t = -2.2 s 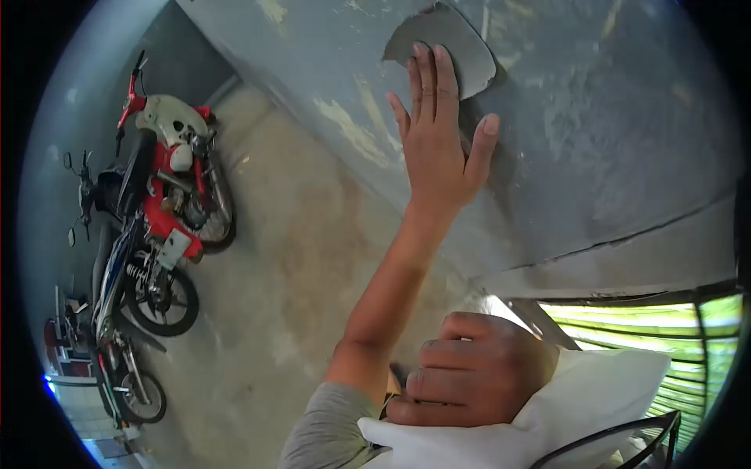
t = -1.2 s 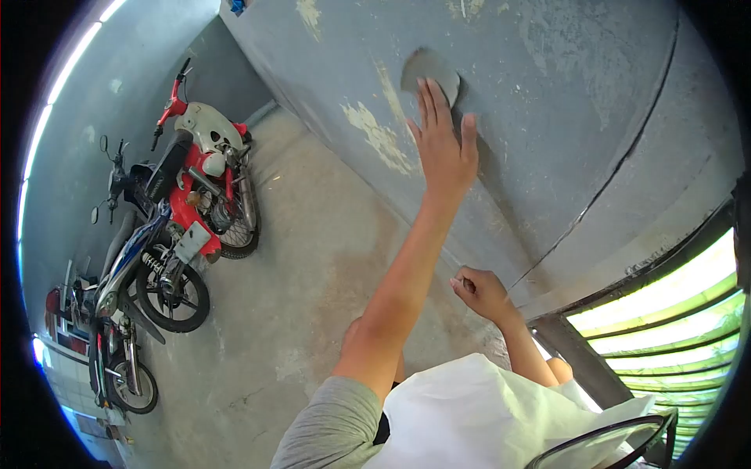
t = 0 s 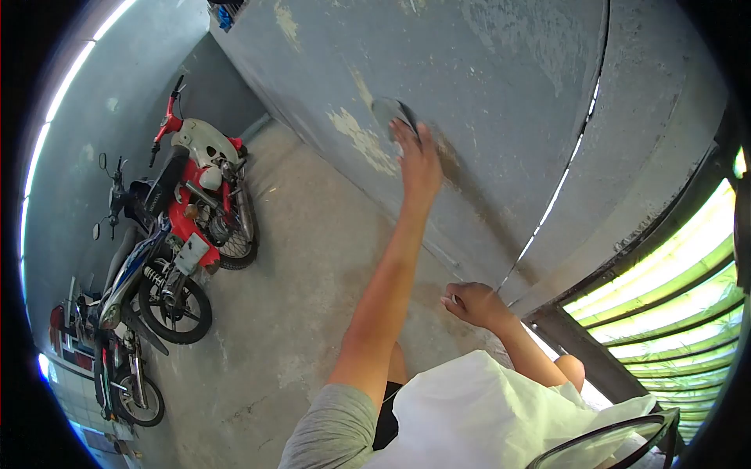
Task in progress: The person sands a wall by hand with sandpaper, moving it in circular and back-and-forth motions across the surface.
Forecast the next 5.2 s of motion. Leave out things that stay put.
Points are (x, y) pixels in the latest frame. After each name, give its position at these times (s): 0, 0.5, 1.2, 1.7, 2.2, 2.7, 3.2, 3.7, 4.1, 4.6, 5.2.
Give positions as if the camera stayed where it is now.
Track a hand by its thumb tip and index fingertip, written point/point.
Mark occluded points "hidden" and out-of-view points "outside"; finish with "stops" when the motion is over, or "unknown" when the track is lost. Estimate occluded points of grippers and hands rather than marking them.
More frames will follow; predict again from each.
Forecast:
gray sandpaper sheet: (394, 118) (395, 130) (402, 147) (406, 158) (397, 157) (447, 192) (445, 185) (420, 160) (423, 160) (416, 167) (428, 167)
right hand: (446, 304)/(453, 298) (450, 305)/(457, 299) (462, 310)/(467, 303) (468, 302)/(474, 295) (464, 305)/(470, 299) (465, 303)/(469, 293) (461, 316)/(466, 298) (462, 321)/(467, 304) (458, 325)/(464, 310) (455, 328)/(459, 312) (450, 328)/(455, 312)

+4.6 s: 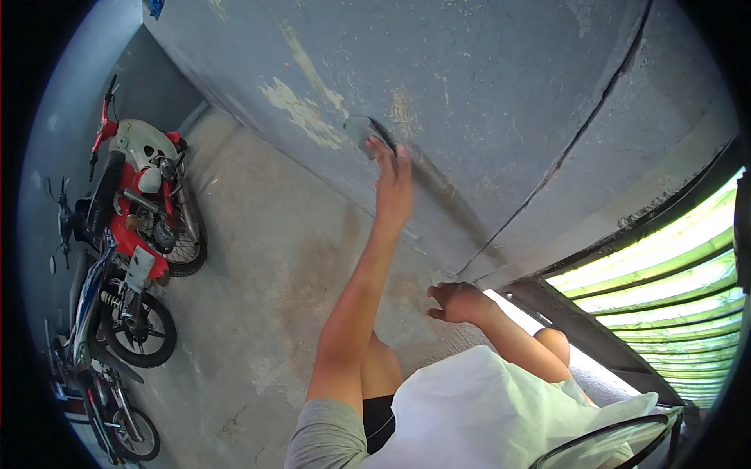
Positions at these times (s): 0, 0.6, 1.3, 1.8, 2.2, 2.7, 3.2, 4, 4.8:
gray sandpaper sheet: (366, 136) (381, 134) (379, 134) (363, 129) (369, 135) (378, 144) (399, 148) (370, 132) (383, 133)
left hand: (405, 149)/(373, 141) (437, 160)/(388, 140) (425, 161)/(385, 137) (414, 155)/(374, 133) unknown
right hand: (429, 314)/(431, 295) (424, 315)/(427, 297) (417, 315)/(422, 297) (415, 312)/(418, 292) (411, 287)/(413, 263) (425, 277)/(427, 261) (422, 278)/(424, 261) (423, 282)/(427, 265) (417, 284)/(419, 268)

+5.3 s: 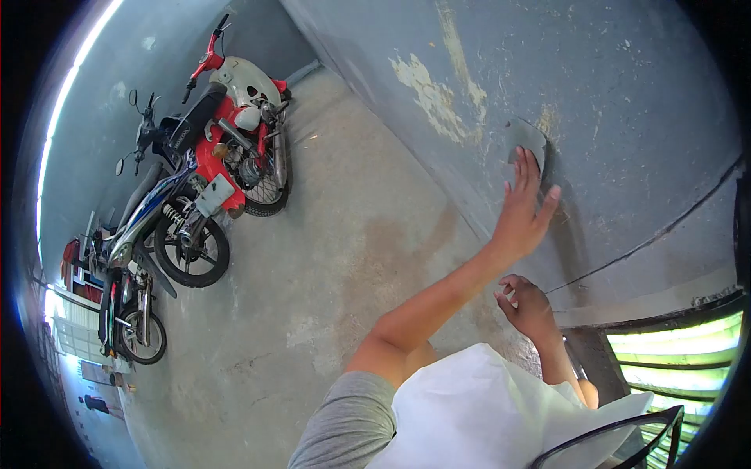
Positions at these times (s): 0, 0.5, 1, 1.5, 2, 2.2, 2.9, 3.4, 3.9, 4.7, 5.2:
gray sandpaper sheet: (526, 147) (519, 148) (519, 154) (520, 160) (519, 159) (512, 154) (515, 155) (522, 156) (508, 148) (542, 174) (529, 164)
right hand: (499, 298)/(505, 284) (497, 298)/(502, 286) (495, 305)/(500, 294) (501, 308)/(506, 297) (499, 305)/(505, 293) (500, 304)/(505, 292) (501, 305)/(505, 294) (502, 308)/(507, 298) (499, 311)/(504, 300) (490, 313)/(495, 300) (485, 316)/(491, 304)

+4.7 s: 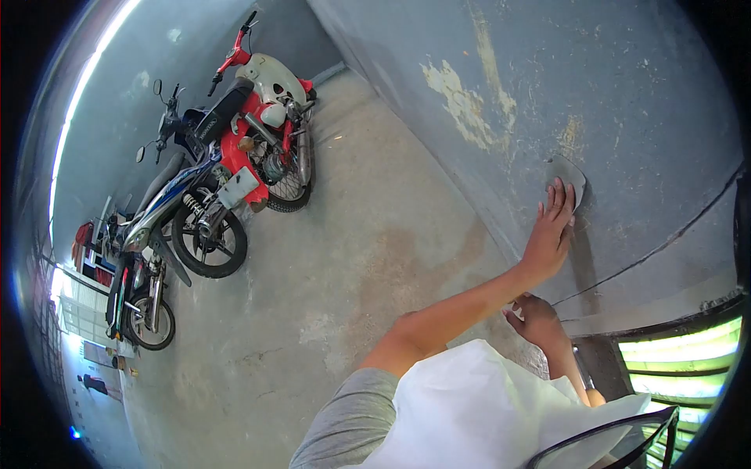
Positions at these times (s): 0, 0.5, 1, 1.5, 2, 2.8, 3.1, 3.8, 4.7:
gray sandpaper sheet: (566, 182) (553, 172) (549, 168) (548, 166) (548, 160) (542, 153) (559, 164) (575, 186) (584, 190)
left hand: (568, 222)/(568, 185) (567, 213)/(561, 176) (565, 210)/(559, 174) (565, 202)/(553, 167) (563, 199)/(549, 163) (545, 202)/(545, 156) (552, 213)/(555, 167) (565, 236)/(572, 187) (573, 224)/(576, 179)

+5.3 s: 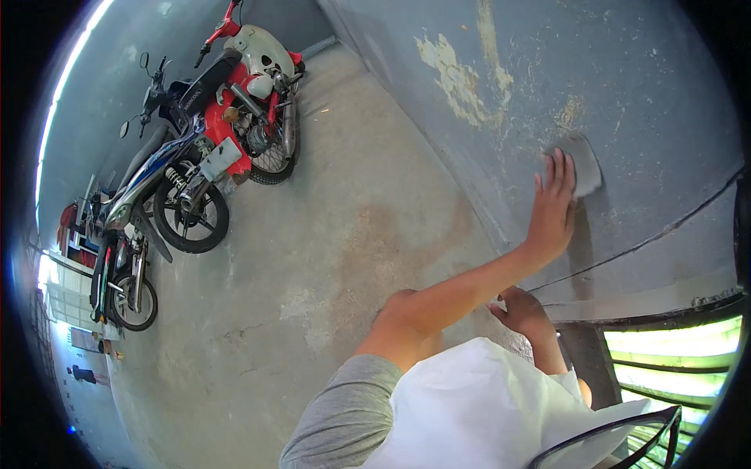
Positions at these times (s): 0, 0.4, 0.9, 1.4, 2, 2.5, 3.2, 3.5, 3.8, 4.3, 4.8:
gray sandpaper sheet: (574, 165) (561, 160) (558, 157) (573, 173) (566, 170) (577, 176) (589, 201) (590, 202) (573, 181) (544, 158) (575, 188)
left hand: (567, 203)/(568, 157) (560, 198)/(558, 154) (558, 192)/(553, 151) (565, 207)/(569, 164) (557, 203)/(561, 159) (566, 210)/(573, 164) (565, 227)/(586, 188) (565, 224)/(586, 189) (555, 213)/(570, 171) (537, 193)/(543, 153) (553, 216)/(573, 179)

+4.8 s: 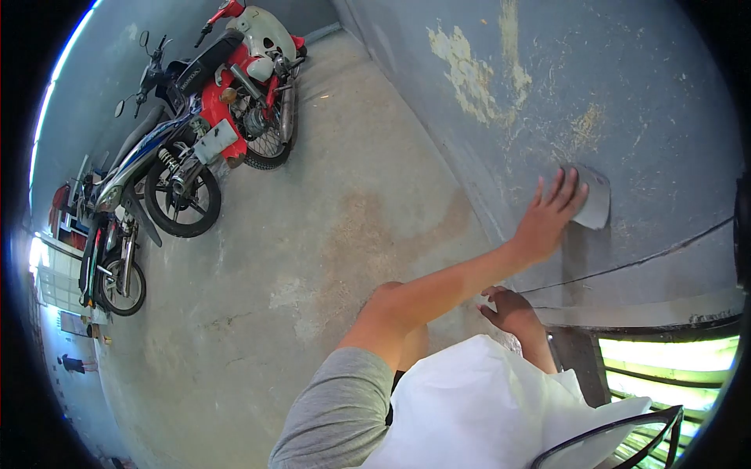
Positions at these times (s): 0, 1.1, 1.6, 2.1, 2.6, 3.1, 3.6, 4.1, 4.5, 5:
gray sandpaper sheet: (584, 196) (572, 192) (569, 189) (581, 196) (571, 189) (571, 198) (561, 187) (561, 183) (563, 183) (567, 190)
left hand: (560, 222)/(583, 186) (555, 218)/(572, 182) (558, 221)/(570, 180) (565, 221)/(579, 182) (557, 211)/(569, 175) (557, 219)/(570, 183) (573, 215)/(552, 183) (572, 213)/(552, 182) (571, 213)/(554, 183) (574, 216)/(561, 181)
right hand: (480, 308)/(486, 295) (480, 306)/(486, 294) (477, 310)/(485, 296) (479, 308)/(487, 297) (479, 308)/(486, 294) (482, 305)/(489, 292) (514, 334)/(526, 322) (530, 397)/(546, 383) (526, 409)/(542, 396) (502, 401)/(515, 389)

